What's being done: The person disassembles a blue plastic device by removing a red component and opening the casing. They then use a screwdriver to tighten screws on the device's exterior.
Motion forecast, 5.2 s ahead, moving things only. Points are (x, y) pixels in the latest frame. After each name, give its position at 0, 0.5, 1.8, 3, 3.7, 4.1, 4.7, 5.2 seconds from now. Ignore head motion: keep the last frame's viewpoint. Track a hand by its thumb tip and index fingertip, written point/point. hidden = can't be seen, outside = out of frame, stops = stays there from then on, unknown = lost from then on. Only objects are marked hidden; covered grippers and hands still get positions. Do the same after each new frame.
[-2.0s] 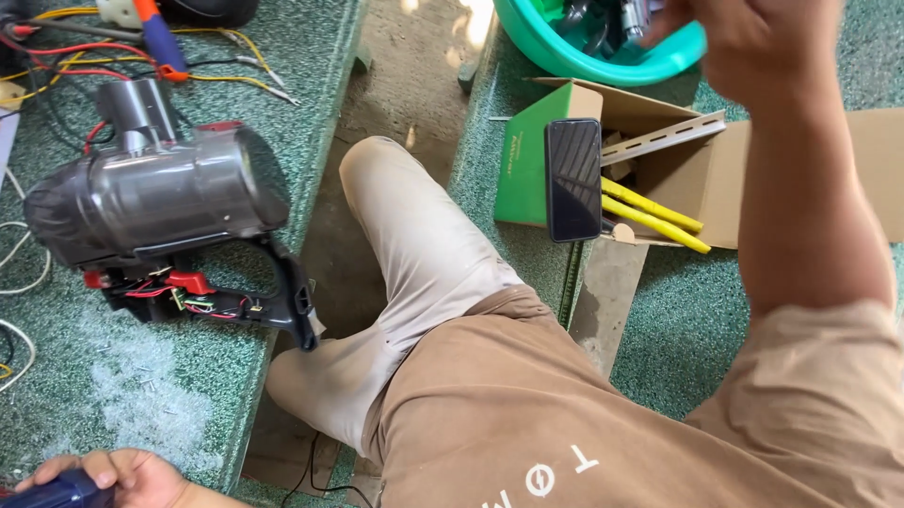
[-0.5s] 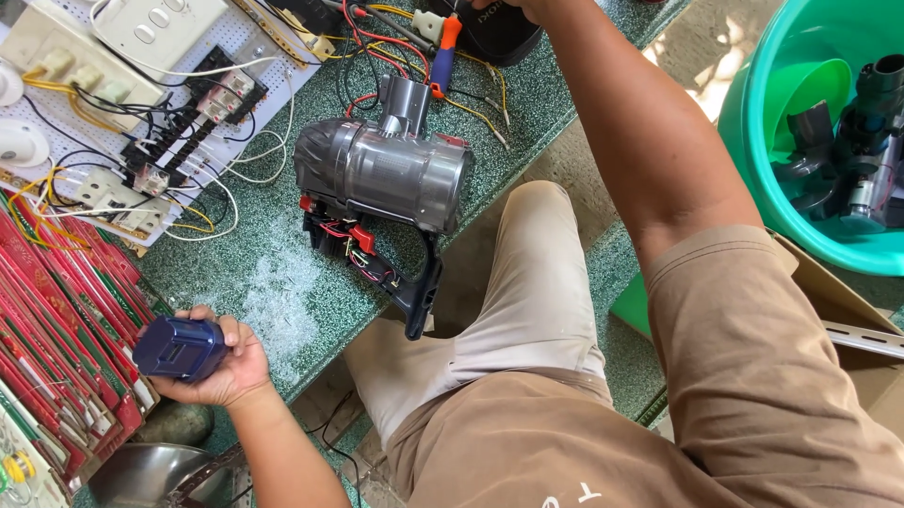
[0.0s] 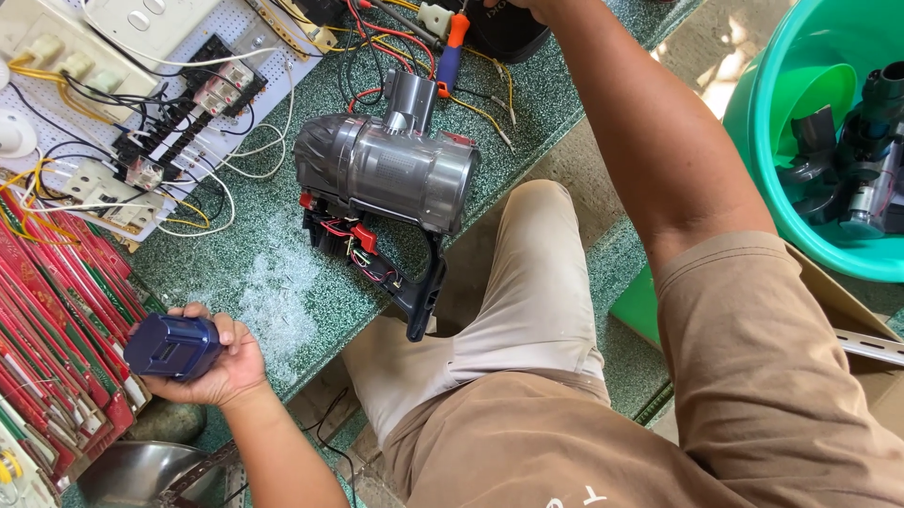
blue plastic battery pack: (172, 347) (168, 347) (159, 349) (138, 302) (160, 330) (154, 339) (151, 326) (153, 323)
blue and orange screwdriver: (454, 36) (444, 70) (455, 71) (447, 86) (253, 237) (113, 330) (118, 316) (115, 314)
left hand: (146, 376)/(175, 316) (142, 378)/(170, 317) (131, 377)/(136, 332) (114, 327)/(104, 290) (128, 348)/(162, 299) (121, 351)/(170, 308) (122, 340)/(164, 295) (125, 339)/(167, 293)

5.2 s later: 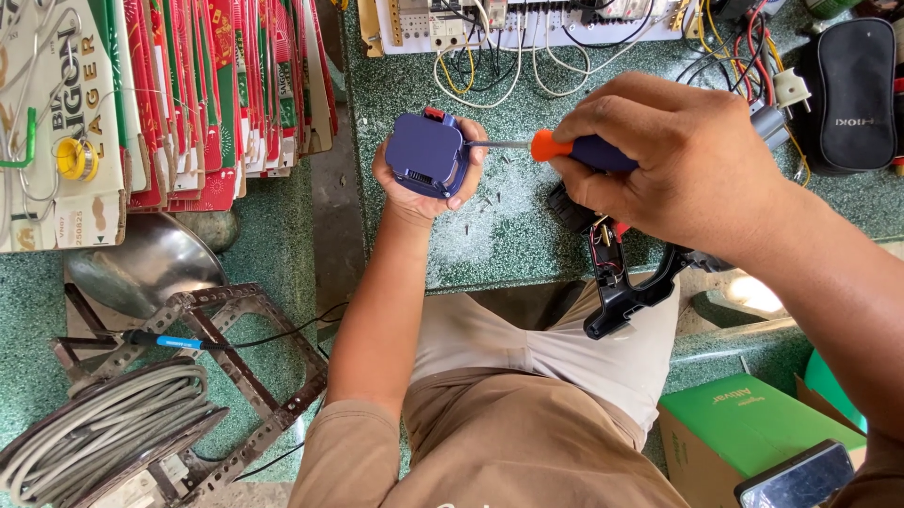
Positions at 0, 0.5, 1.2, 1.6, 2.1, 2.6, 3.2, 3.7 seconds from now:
blue plastic battery pack: (427, 152) (441, 162) (429, 168) (425, 170) (427, 172) (419, 164) (437, 173) (459, 136)
blue and orange screwdriver: (552, 145) (530, 141) (479, 114) (486, 121) (491, 130) (500, 154) (525, 111) (544, 78)
left hand: (385, 146)/(468, 137) (400, 148)/(481, 144) (389, 146)/(463, 144) (389, 149)/(465, 161) (391, 150)/(470, 164) (378, 150)/(456, 145) (403, 151)/(475, 145) (433, 154)/(464, 97)
right hand: (551, 159)/(559, 142) (538, 146)/(558, 141) (495, 118)/(487, 74) (502, 135)/(494, 80) (505, 140)/(496, 97) (523, 157)/(523, 126) (441, 144)/(493, 73) (541, 60)/(568, 5)

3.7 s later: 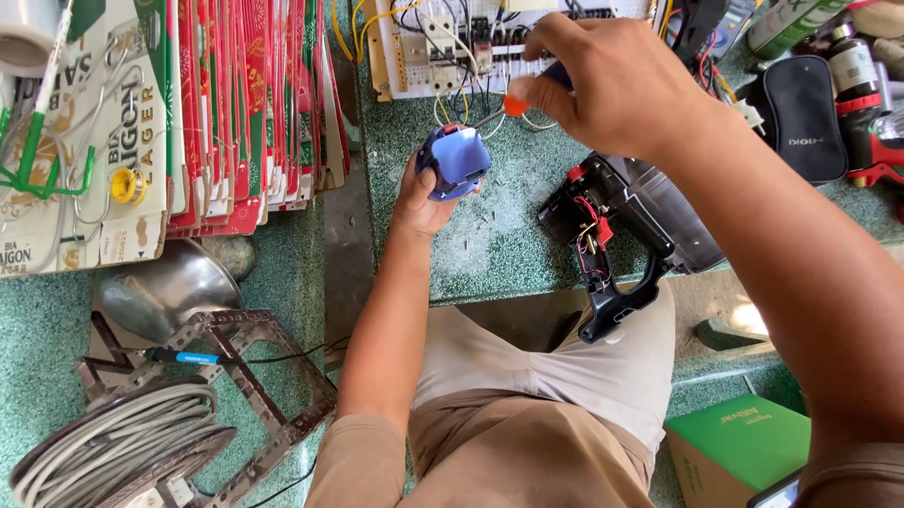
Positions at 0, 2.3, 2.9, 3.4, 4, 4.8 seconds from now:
blue and orange screwdriver: (517, 103) hidden (496, 96) (490, 91) (491, 120) (492, 118)
left hand: (431, 175)/(458, 130) (433, 163)/(459, 124) (429, 166)/(460, 132) (436, 170)/(457, 129) (449, 164)/(466, 127) (439, 162)/(469, 133)

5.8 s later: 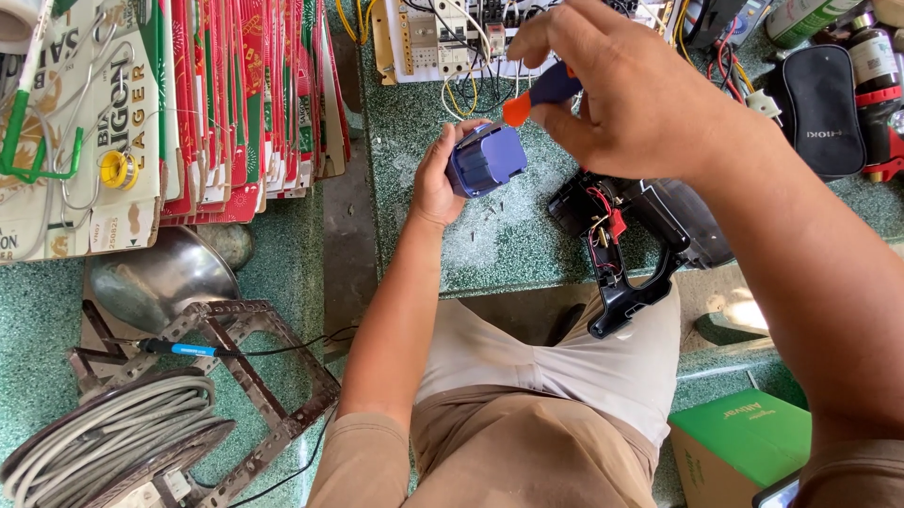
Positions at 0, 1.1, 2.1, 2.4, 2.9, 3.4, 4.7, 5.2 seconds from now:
blue and orange screwdriver: (520, 109) (528, 112) (526, 111) (525, 111) (525, 108) (521, 122) (526, 160) (529, 154)
left hand: (446, 129)/(485, 125) (456, 131)/(487, 126) (459, 129)/(492, 126) (460, 130)/(491, 127) (456, 130)/(488, 125) (457, 130)/(494, 131) (467, 153)/(491, 136) (473, 155)/(489, 130)
right hand: (521, 111)/(524, 55) (536, 102)/(543, 57) (532, 94)/(543, 51) (535, 87)/(547, 47) (537, 106)/(546, 52) (529, 107)/(546, 87) (542, 148)/(546, 140) (531, 154)/(541, 96)

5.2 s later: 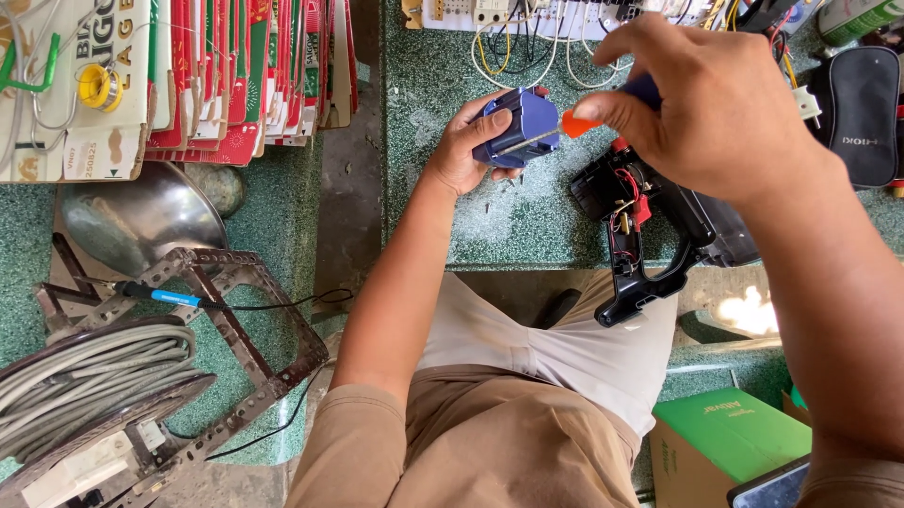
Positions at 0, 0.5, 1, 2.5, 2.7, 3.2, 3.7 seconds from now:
blue plastic battery pack: (517, 127) (514, 126) (514, 124) (516, 123) (515, 123) (514, 127) (508, 110)
left hand: (504, 118)/(519, 94) (503, 112)/(522, 98) (502, 112)/(512, 91) (502, 103)/(522, 96) (502, 104)/(519, 92) (501, 105)/(517, 91) (487, 96)/(522, 89)
right hand: (581, 121)/(602, 55) (587, 103)/(602, 63) (586, 119)/(593, 60) (580, 124)/(595, 56) (596, 110)/(604, 69) (591, 108)/(602, 67) (602, 69)/(618, 80)

